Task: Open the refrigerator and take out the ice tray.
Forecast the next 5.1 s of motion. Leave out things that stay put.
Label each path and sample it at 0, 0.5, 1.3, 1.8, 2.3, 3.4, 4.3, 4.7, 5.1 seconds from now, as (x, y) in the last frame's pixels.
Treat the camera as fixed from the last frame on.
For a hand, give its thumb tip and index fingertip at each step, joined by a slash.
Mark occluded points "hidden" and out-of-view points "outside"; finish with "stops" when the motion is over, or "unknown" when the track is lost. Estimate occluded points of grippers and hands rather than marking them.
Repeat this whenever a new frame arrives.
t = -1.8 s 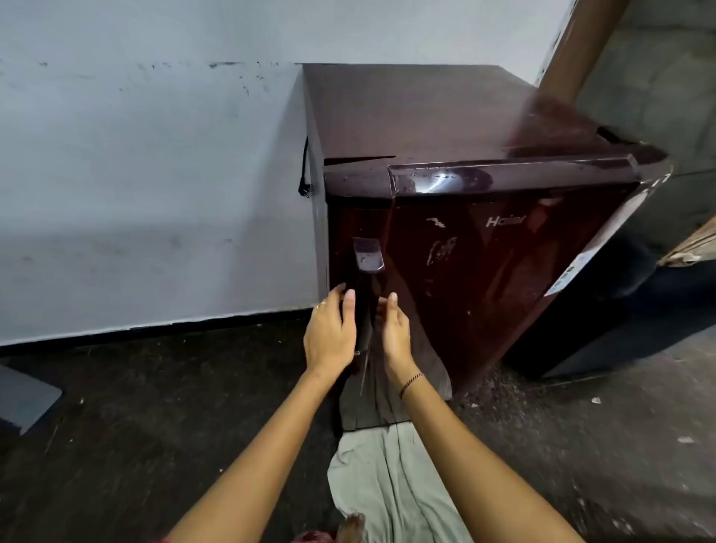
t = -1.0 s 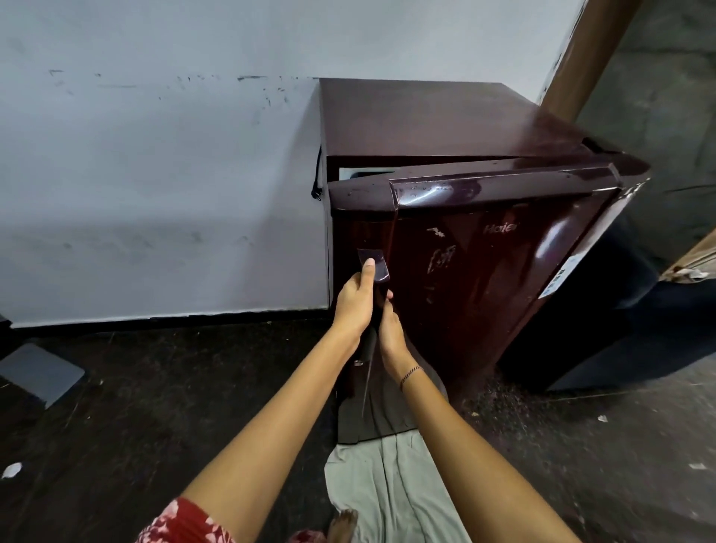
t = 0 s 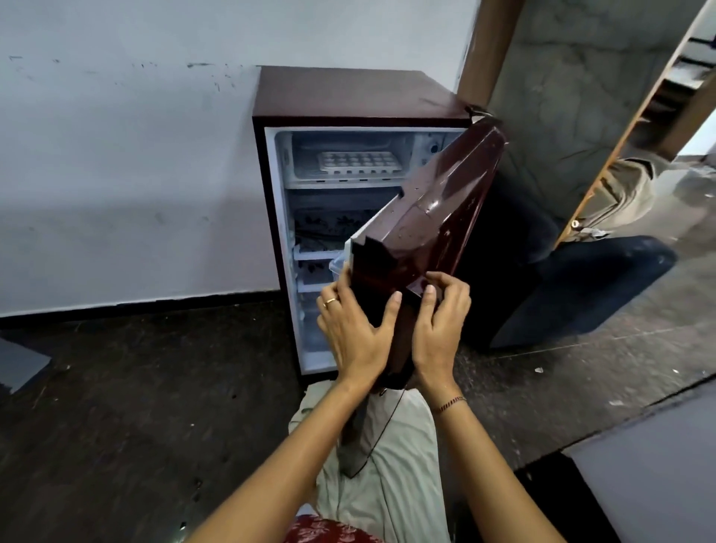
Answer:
maroon refrigerator door: (420, 269) (460, 285) (489, 308) (492, 306) (515, 301) stops
white ice tray: (359, 162) (359, 162) (359, 162) (359, 162) (359, 162) (359, 162) (358, 162) (356, 168) (354, 196)
left hand: (396, 291)/(347, 263) (465, 296)/(455, 305) (661, 304)/(684, 257) (666, 297)/(683, 252) (434, 249)/(421, 230) (340, 173)/(327, 161) (335, 162)/(321, 153) (330, 166)/(313, 153) (326, 193)/(309, 177)
right hand: (430, 284)/(428, 276) (536, 290)/(541, 258) outside outside (466, 249)/(469, 238) (378, 173)/(382, 164) (383, 159)/(389, 156) (383, 161)/(395, 159) (386, 198)/(402, 191)

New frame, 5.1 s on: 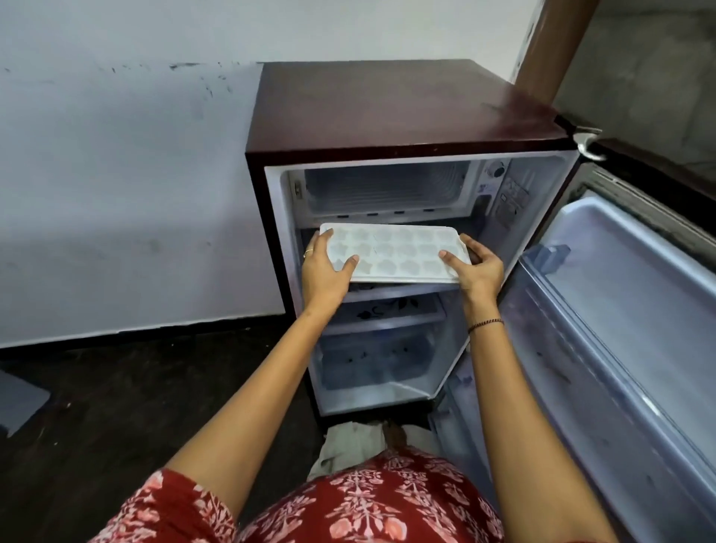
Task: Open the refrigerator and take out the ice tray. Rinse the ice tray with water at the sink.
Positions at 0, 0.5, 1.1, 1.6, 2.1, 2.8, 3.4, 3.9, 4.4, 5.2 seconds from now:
white ice tray: (394, 253) (396, 339) (432, 535) outside outside hidden hidden hidden hidden hidden
left hand: (354, 254)/(330, 228) (351, 342)/(322, 309) outside/(329, 487) outside outside unknown
right hand: (439, 254)/(460, 241) (447, 338)/(469, 321) (499, 523)/(528, 518) outside outside unknown

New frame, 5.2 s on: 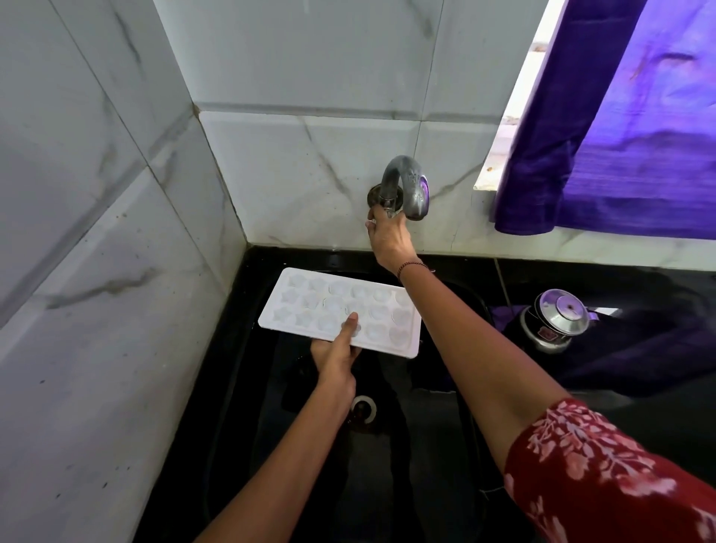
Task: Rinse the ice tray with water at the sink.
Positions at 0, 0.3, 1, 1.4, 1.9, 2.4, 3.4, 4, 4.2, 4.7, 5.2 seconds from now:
white ice tray: (341, 311) (336, 314) (333, 319) (331, 305) (328, 304) (330, 299) (331, 283) (336, 287) (333, 288) (333, 289) (338, 293)
left hand: (359, 315)/(340, 312) (354, 319)/(333, 313) (354, 324)/(331, 318) (350, 312)/(332, 304) (347, 311)/(327, 301) (349, 304)/(333, 297) (354, 290)/(338, 286) (338, 287)/(339, 293) (338, 289)/(336, 294) (336, 288)/(335, 295) (341, 293)/(334, 297)
right hand: (371, 220)/(371, 215) (372, 231)/(371, 209) (381, 270)/(378, 274) (410, 277)/(395, 279) (410, 303)/(394, 289) (411, 301)/(397, 283) (371, 319)/(391, 281) (391, 316)/(401, 287) (395, 316)/(406, 300) (393, 313)/(399, 303) (396, 322)/(396, 301)

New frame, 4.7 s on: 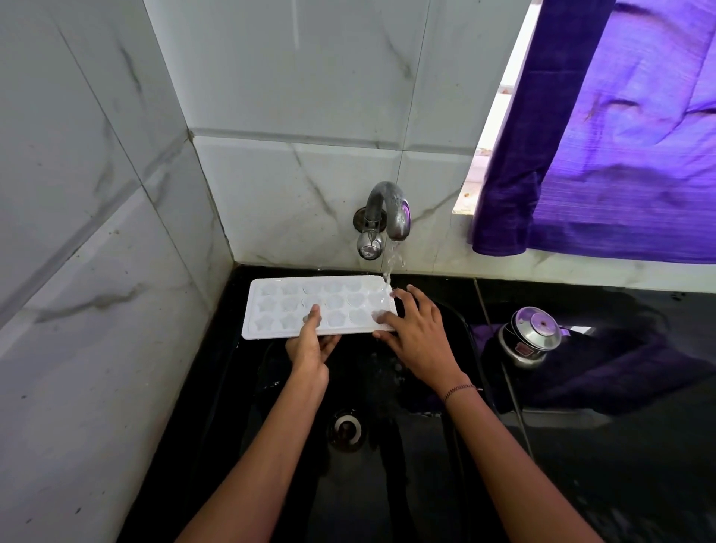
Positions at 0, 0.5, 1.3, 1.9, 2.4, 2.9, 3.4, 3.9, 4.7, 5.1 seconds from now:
white ice tray: (320, 307) (325, 310) (338, 323) (348, 321) (348, 307) (355, 306) (344, 300) (347, 298) (341, 301) (342, 302)
left hand: (323, 306)/(321, 313) (328, 310)/(320, 314) (336, 313)/(331, 320) (334, 314)/(302, 296) (331, 302)/(325, 301) (339, 304)/(334, 304) (332, 301)/(322, 300) (336, 306)/(323, 304) (349, 310)/(335, 307) (350, 310)/(334, 307)
right hand: (378, 330)/(384, 320) (381, 338)/(380, 318) (382, 343)/(377, 332) (378, 339)/(391, 341) (395, 323)/(384, 314) (401, 309)/(389, 298) (359, 329)/(371, 309) (365, 344)/(375, 307) (386, 331)/(386, 315) (385, 334)/(388, 316)

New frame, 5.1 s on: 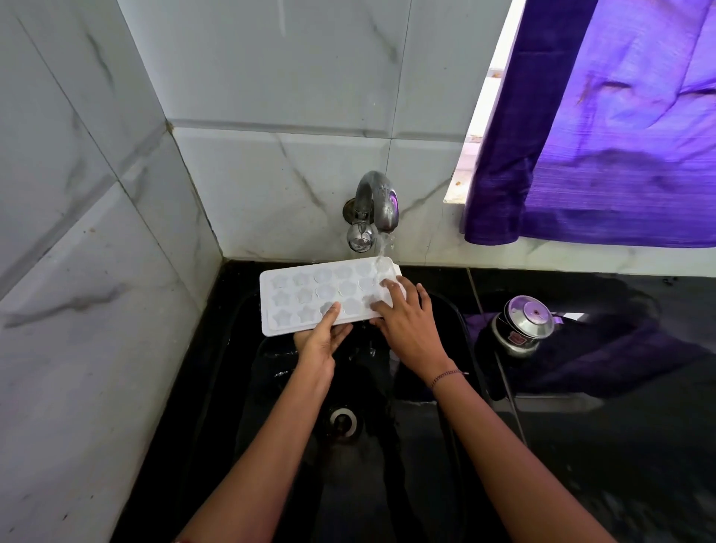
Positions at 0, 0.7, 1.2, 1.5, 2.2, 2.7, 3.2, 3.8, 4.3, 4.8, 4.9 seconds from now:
white ice tray: (332, 296) (332, 310) (336, 322) (336, 331) (344, 319) (345, 314) (353, 311) (349, 303) (352, 291) (347, 299) (345, 300)
left hand: (341, 304)/(325, 302) (337, 329)/(320, 321) (337, 333)/(319, 328) (337, 337)/(328, 330) (348, 327)/(335, 320) (334, 318)/(332, 319) (342, 318)/(336, 318) (340, 311)/(332, 313) (345, 300)/(333, 298) (339, 308)/(329, 310) (335, 308)/(327, 310)
right hand: (378, 327)/(380, 309) (364, 348)/(365, 327) (375, 338)/(372, 316) (373, 329)/(368, 315) (367, 317)/(373, 301) (349, 346)/(366, 316) (361, 339)/(369, 300) (381, 331)/(375, 315) (380, 328)/(373, 310) (367, 323)/(361, 302) (365, 326)/(358, 306)

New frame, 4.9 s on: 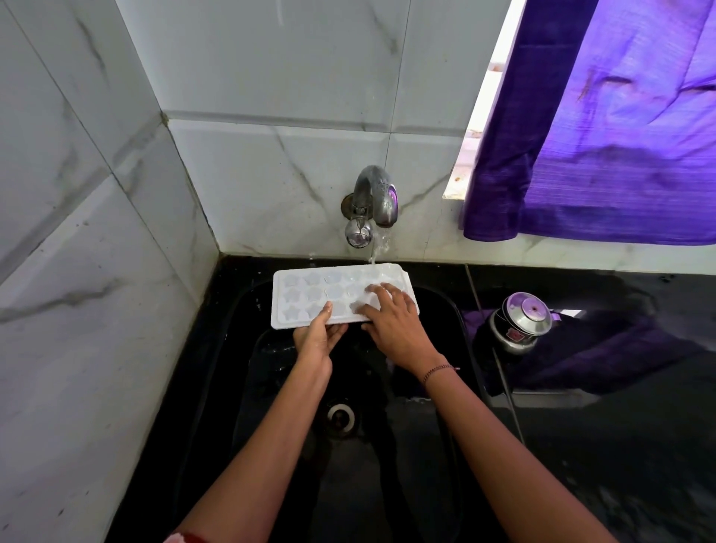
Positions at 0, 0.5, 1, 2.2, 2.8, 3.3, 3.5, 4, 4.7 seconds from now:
white ice tray: (343, 296) (343, 310) (345, 323) (354, 331) (362, 328) (367, 332) (366, 328) (381, 321) (381, 316)
left hand: (333, 303)/(325, 305) (334, 305)/(310, 300) (328, 298)/(311, 301) (330, 312)/(317, 288) (338, 308)/(326, 285) (341, 310)/(331, 288) (339, 305)/(330, 294) (350, 293)/(353, 292) (347, 290)/(349, 290)
right hand: (363, 322)/(356, 302) (364, 328)/(376, 299) (367, 320)/(369, 328) (359, 324)/(372, 304) (371, 320)/(380, 300) (368, 318)/(368, 307) (367, 317)/(366, 306) (373, 314)/(368, 293) (357, 303)/(359, 293)

